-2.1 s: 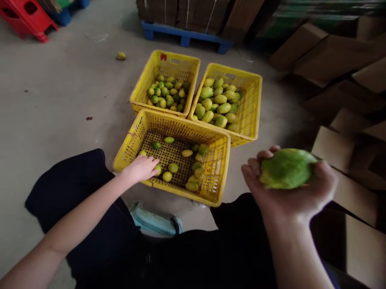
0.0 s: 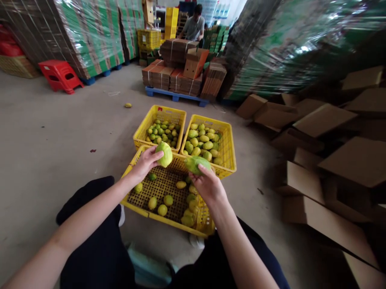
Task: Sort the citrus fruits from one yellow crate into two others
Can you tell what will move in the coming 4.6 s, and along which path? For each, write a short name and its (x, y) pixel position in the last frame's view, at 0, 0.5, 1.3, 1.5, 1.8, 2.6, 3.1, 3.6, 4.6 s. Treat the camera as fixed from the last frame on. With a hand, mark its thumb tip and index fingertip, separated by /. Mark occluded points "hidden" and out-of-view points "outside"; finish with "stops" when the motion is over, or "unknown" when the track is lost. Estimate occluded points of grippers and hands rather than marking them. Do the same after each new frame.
large wrinkled green citrus: (198, 165) (188, 161) (184, 163) (185, 164) (187, 163) (192, 164) (185, 171) (184, 173) (193, 169)
yellow-green lemon: (164, 154) (165, 156) (166, 157) (166, 158) (169, 155) (176, 160) (166, 162) (157, 157) (159, 159)
left hand: (164, 152)/(165, 151) (163, 155)/(168, 155) (162, 156)/(169, 150) (163, 155)/(169, 150) (169, 158)/(170, 148) (175, 166)/(176, 150) (168, 154)/(171, 156) (156, 148)/(164, 154) (161, 149)/(166, 155)
right hand: (198, 163)/(200, 160) (189, 165)/(192, 160) (183, 168)/(190, 163) (184, 166)/(188, 162) (184, 166)/(185, 158) (184, 166)/(192, 154) (193, 160)/(183, 162) (193, 161)/(181, 164) (194, 161)/(191, 163)

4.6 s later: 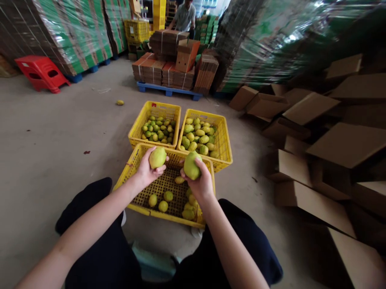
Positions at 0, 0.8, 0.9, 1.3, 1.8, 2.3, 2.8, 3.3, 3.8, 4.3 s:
large wrinkled green citrus: (192, 165) (192, 169) (193, 168) (190, 162) (188, 160) (185, 161) (185, 165) (191, 167) (186, 162) (185, 163)
yellow-green lemon: (157, 158) (162, 157) (162, 158) (169, 153) (170, 155) (169, 151) (167, 156) (162, 157) (164, 160) (165, 162)
left hand: (158, 146)/(164, 153) (155, 151)/(171, 159) (155, 151)/(171, 159) (170, 154)/(170, 147) (173, 166)/(169, 147) (162, 152)/(163, 144) (170, 158)/(171, 151) (161, 147)/(170, 152) (172, 170)/(167, 153) (171, 173)/(168, 156)
right hand: (194, 158)/(190, 159) (197, 159)/(189, 166) (198, 160)/(189, 166) (187, 161)/(193, 153) (179, 167)/(193, 154) (191, 160)/(190, 156) (192, 158)/(181, 159) (198, 155)/(185, 160) (179, 168)/(191, 153) (178, 170)/(189, 157)

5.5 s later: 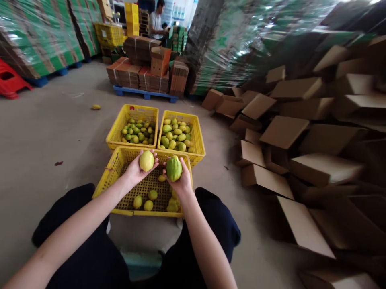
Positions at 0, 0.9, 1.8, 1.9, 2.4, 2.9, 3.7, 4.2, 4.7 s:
large wrinkled green citrus: (174, 169) (172, 165) (174, 163) (171, 163) (171, 163) (167, 164) (169, 159) (180, 165) (207, 170)
yellow-green lemon: (147, 161) (146, 163) (147, 159) (147, 158) (148, 160) (143, 159) (139, 159) (153, 174) (145, 174)
left hand: (144, 151)/(152, 150) (148, 154)/(154, 155) (147, 150)/(152, 148) (144, 151)/(152, 148) (145, 154)/(153, 153) (146, 167)/(143, 150) (136, 153)/(146, 145) (158, 170)/(162, 171) (145, 177)/(142, 178)
right hand: (179, 154)/(170, 157) (176, 161)/(173, 155) (176, 158)/(173, 153) (174, 158)/(170, 156) (172, 155)/(168, 158) (159, 169)/(163, 156) (169, 167)/(168, 152) (184, 159)/(179, 155) (208, 166)/(204, 163)

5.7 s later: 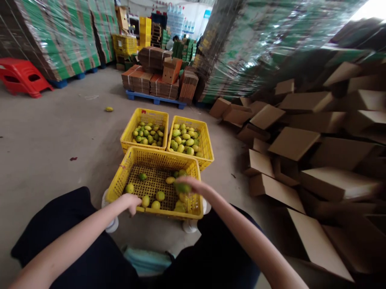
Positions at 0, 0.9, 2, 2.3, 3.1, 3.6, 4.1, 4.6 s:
round green and yellow citrus: (160, 196) (160, 196) (162, 193) (169, 163) (134, 150) (137, 158) (157, 156) (162, 155)
smooth yellow lemon: (156, 206) (156, 206) (156, 206) (156, 206) (157, 206) (164, 177) (185, 162) (184, 157)
left hand: (134, 225)/(138, 211) (144, 208)/(138, 208) (165, 199)/(161, 189) (172, 168)/(169, 161) (130, 146)/(133, 144) (135, 152)/(138, 150) (154, 152)/(157, 151) (166, 168)/(162, 146)

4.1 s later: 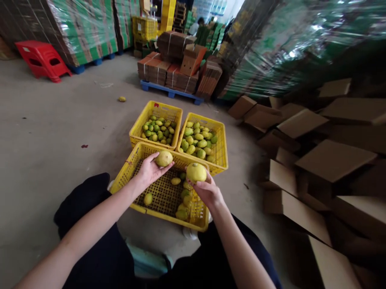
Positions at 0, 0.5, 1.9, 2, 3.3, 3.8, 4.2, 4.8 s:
round green and yellow citrus: (164, 159) (171, 161) (164, 155) (164, 156) (190, 174) (195, 168) (193, 167) (184, 176)
smooth yellow lemon: (196, 173) (195, 168) (187, 170) (186, 170) (174, 176) (168, 161) (172, 162) (163, 159)
left hand: (162, 153)/(166, 152) (173, 176)/(171, 151) (157, 143)/(171, 155) (158, 144)/(170, 155) (178, 189)/(178, 169) (172, 168)/(170, 153) (172, 168)/(175, 156) (160, 147)/(170, 161)
right hand: (196, 179)/(193, 166) (185, 174)/(198, 159) (193, 160)/(178, 174) (192, 160)/(178, 173) (203, 170)/(179, 168) (183, 172)/(198, 158) (183, 171)/(195, 156) (189, 165)/(177, 172)

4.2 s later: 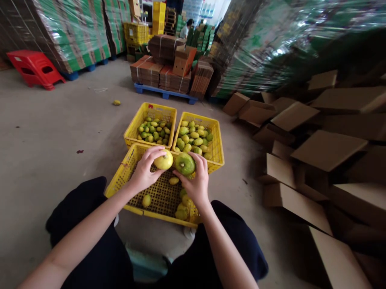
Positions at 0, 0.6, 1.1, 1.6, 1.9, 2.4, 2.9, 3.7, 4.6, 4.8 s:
round green and yellow citrus: (185, 164) (176, 173) (179, 171) (183, 167) (184, 169) (179, 170) (184, 167) stops
smooth yellow lemon: (163, 160) (156, 158) (158, 160) (163, 165) (155, 163) (155, 165) (154, 156) (156, 158) (162, 157) (165, 161)
left hand: (165, 166)/(166, 154) (152, 146)/(164, 160) (157, 148)/(165, 161) (154, 148)/(166, 150) (152, 151)/(161, 153) (154, 157)/(160, 153) (147, 151)/(155, 149) (151, 154)/(163, 158) (159, 156)/(154, 142) (160, 161)/(157, 144)
right hand: (175, 169)/(187, 153) (181, 162)/(171, 170) (184, 160)/(172, 172) (188, 159)/(184, 159) (190, 158)/(184, 161) (185, 162)/(180, 160) (190, 159)/(182, 158) (183, 163)/(181, 161) unknown

